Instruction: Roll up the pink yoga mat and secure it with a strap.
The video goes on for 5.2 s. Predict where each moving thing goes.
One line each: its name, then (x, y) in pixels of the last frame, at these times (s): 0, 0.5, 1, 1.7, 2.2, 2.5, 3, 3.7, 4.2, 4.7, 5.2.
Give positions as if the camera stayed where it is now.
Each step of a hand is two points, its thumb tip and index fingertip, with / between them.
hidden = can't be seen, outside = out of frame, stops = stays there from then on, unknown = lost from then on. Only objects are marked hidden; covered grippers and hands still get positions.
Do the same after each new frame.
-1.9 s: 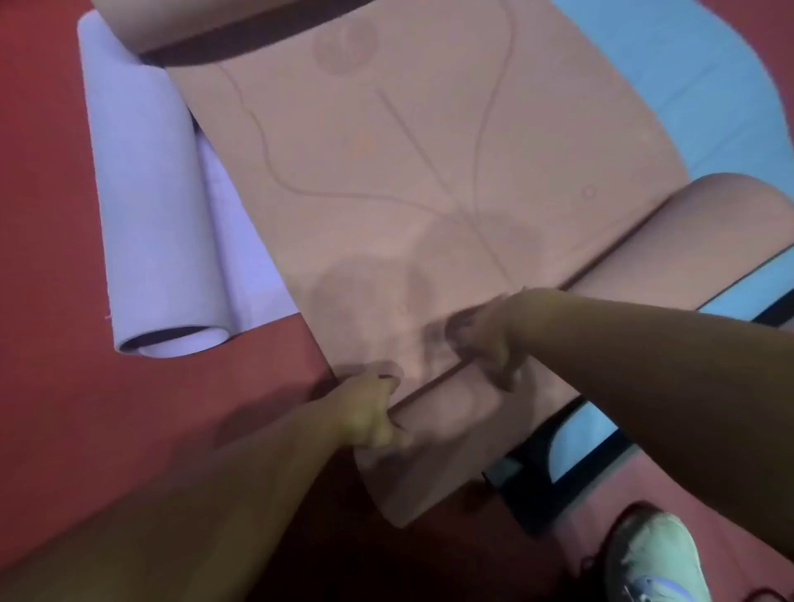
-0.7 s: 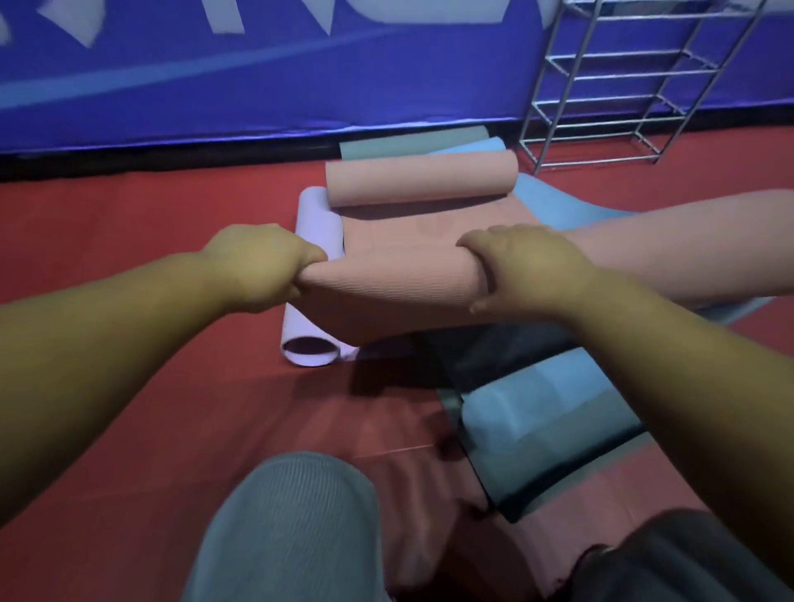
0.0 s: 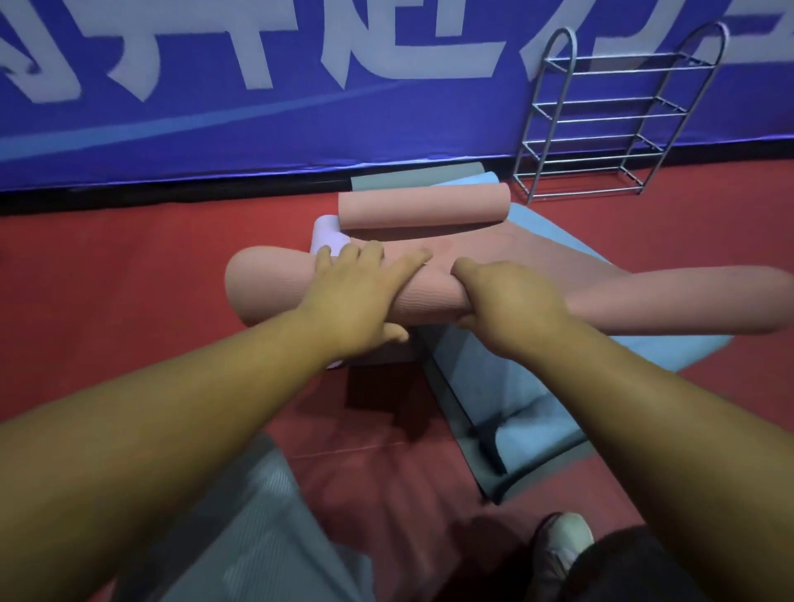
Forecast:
pink yoga mat: (444, 261) (451, 313) (444, 315) (437, 309) (438, 309) (436, 308) (435, 312) stops
left hand: (405, 337)/(421, 255) (391, 399)/(391, 355) (394, 379)/(404, 381) (415, 390)/(426, 349) (429, 384)/(437, 364) (421, 393)/(431, 374) (421, 392)/(430, 375) (420, 397)/(428, 378) (430, 377)/(414, 365) (421, 363)/(408, 355) (431, 364)/(409, 352)
right hand: (454, 318)/(464, 282) (431, 394)/(447, 356) (415, 404)/(439, 385) (448, 387)/(451, 365) (461, 381)/(454, 380) (475, 382)/(459, 382) (461, 383)/(455, 381) (442, 393)/(453, 385) (452, 375)/(457, 373) (465, 367)/(455, 358) (450, 363)/(459, 362)

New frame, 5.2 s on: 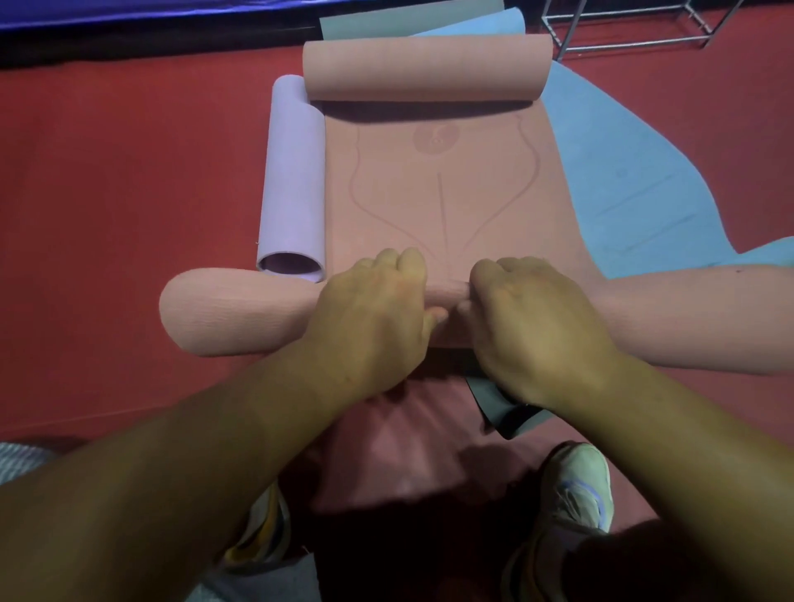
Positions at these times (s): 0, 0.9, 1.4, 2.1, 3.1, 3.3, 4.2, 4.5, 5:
pink yoga mat: (444, 221) (441, 228) (447, 235) (449, 237) (452, 245) (451, 245) (461, 239) (467, 241) (463, 245)
left hand: (443, 302)/(410, 285) (449, 356)/(407, 332) (455, 360)/(423, 319) (444, 371)/(443, 346) (430, 395)/(431, 347) (417, 395)/(418, 368) (413, 394)/(422, 362) (430, 382)/(433, 338) (427, 399)/(427, 367)
right hand: (474, 301)/(492, 302) (450, 319)/(488, 332) (446, 366)/(496, 347) (453, 373)/(494, 362) (450, 393)/(474, 368) (448, 397)/(464, 350) (461, 394)/(473, 349) (471, 389)/(485, 342) (473, 405)/(469, 349)

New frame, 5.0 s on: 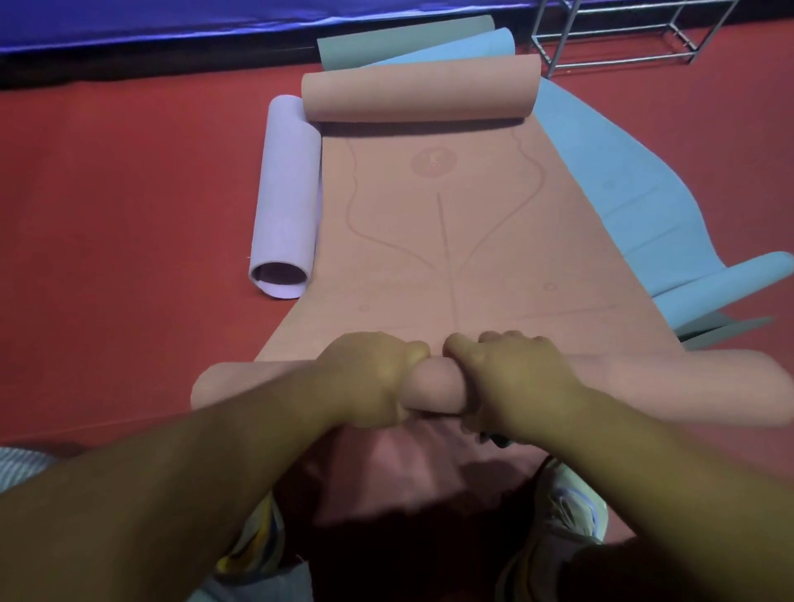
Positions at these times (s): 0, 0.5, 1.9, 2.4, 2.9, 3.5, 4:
pink yoga mat: (449, 254) (443, 262) (436, 265) (433, 272) (427, 279) stops
left hand: (415, 404)/(415, 372) (403, 407)/(414, 370) (419, 405)/(430, 334) (412, 412)/(421, 349) (405, 411)/(412, 355) (405, 427)/(427, 344) (398, 408)/(422, 336)
right hand: (460, 409)/(456, 355) (448, 405)/(448, 355) (447, 396)/(451, 355) (446, 402)/(454, 356) (439, 420)/(437, 356) (452, 419)/(445, 367) (445, 414)/(447, 359)

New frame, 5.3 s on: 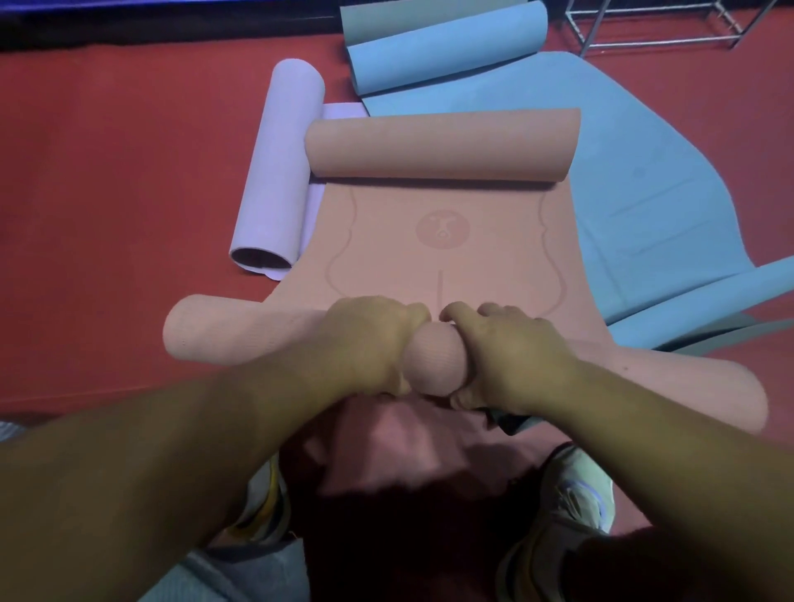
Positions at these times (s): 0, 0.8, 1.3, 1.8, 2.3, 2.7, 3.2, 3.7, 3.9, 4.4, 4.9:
pink yoga mat: (444, 271) (440, 275) (438, 283) (439, 282) (443, 283) (444, 287) (441, 295) (435, 309) (434, 311) (436, 314) (431, 324)
left hand: (414, 385)/(417, 330) (414, 389)/(427, 321) (416, 391)/(423, 332) (414, 398)/(424, 334) (416, 412)/(430, 336) (414, 407)/(435, 330) (405, 422)/(434, 341) (394, 417)/(419, 346) (389, 421)/(423, 349) (388, 424)/(427, 332) (383, 442)/(428, 353)
right hand: (454, 404)/(453, 327) (454, 399)/(461, 333) (446, 413)/(446, 327) (450, 402)/(460, 334) (463, 399)/(470, 344) (463, 403)/(470, 344) (458, 421)/(458, 353) (447, 432)/(434, 341) (443, 433)/(442, 359) (452, 429)/(448, 360) (450, 445)/(446, 375)

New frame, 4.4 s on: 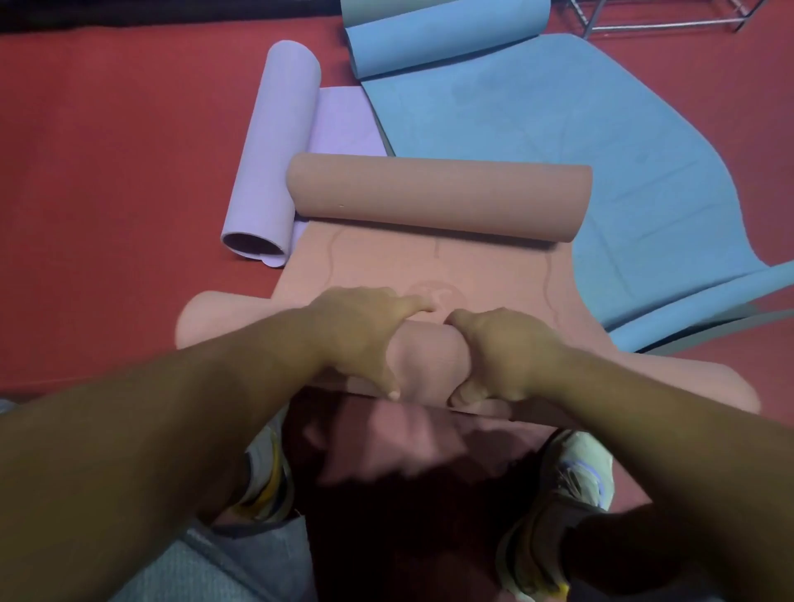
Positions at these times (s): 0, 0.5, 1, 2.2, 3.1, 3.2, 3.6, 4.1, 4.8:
pink yoga mat: (440, 292) (435, 303) (431, 310) (426, 325) (416, 354) (419, 353) (422, 339) (428, 328) (435, 304)
left hand: (393, 400)/(431, 310) (388, 418)/(432, 332) (389, 416)/(426, 335) (395, 432)/(416, 361) (373, 471)/(405, 391) (381, 457)/(398, 388) (391, 404)/(397, 354) (409, 371)/(398, 333) (417, 380)/(417, 327)
right hand: (457, 405)/(452, 338) (454, 421)/(450, 354) (441, 421)/(436, 351) (447, 440)/(439, 360) (447, 452)/(426, 395) (448, 440)/(427, 388) (426, 410)/(429, 378) (440, 402)/(429, 338) (446, 346)/(461, 321)

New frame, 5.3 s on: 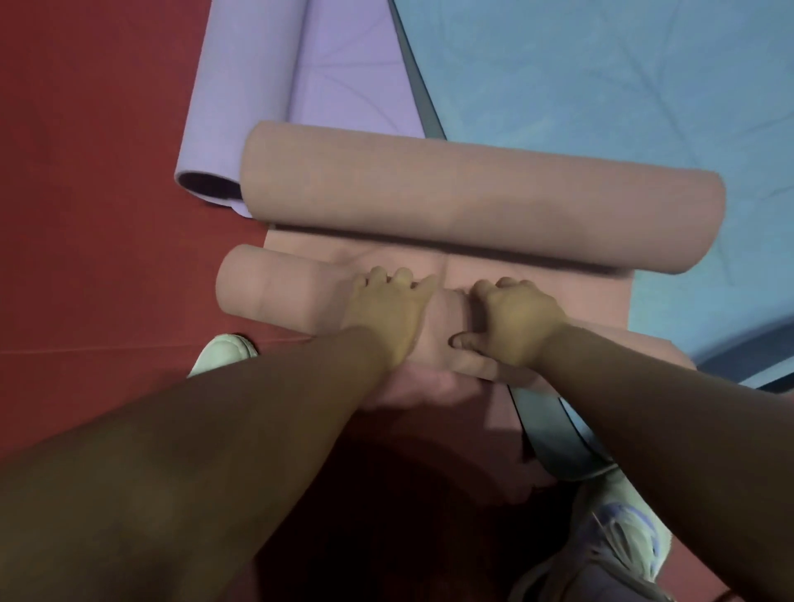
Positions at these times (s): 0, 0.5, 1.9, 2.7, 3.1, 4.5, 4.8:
pink yoga mat: (462, 261) (474, 233) (541, 221) (563, 197) (572, 174) (569, 137) (564, 122)
left hand: (413, 312)/(429, 274) (445, 305)/(437, 231) (477, 293)/(509, 212) (505, 247)/(507, 191) (496, 211)/(495, 176) (508, 182)/(523, 118) (511, 176)/(523, 109)
right hand: (449, 344)/(474, 297) (483, 309)/(489, 240) (584, 306)/(561, 228) (559, 259)/(591, 179) (560, 244)/(590, 190) (613, 108)/(641, 96) (601, 101)/(665, 28)

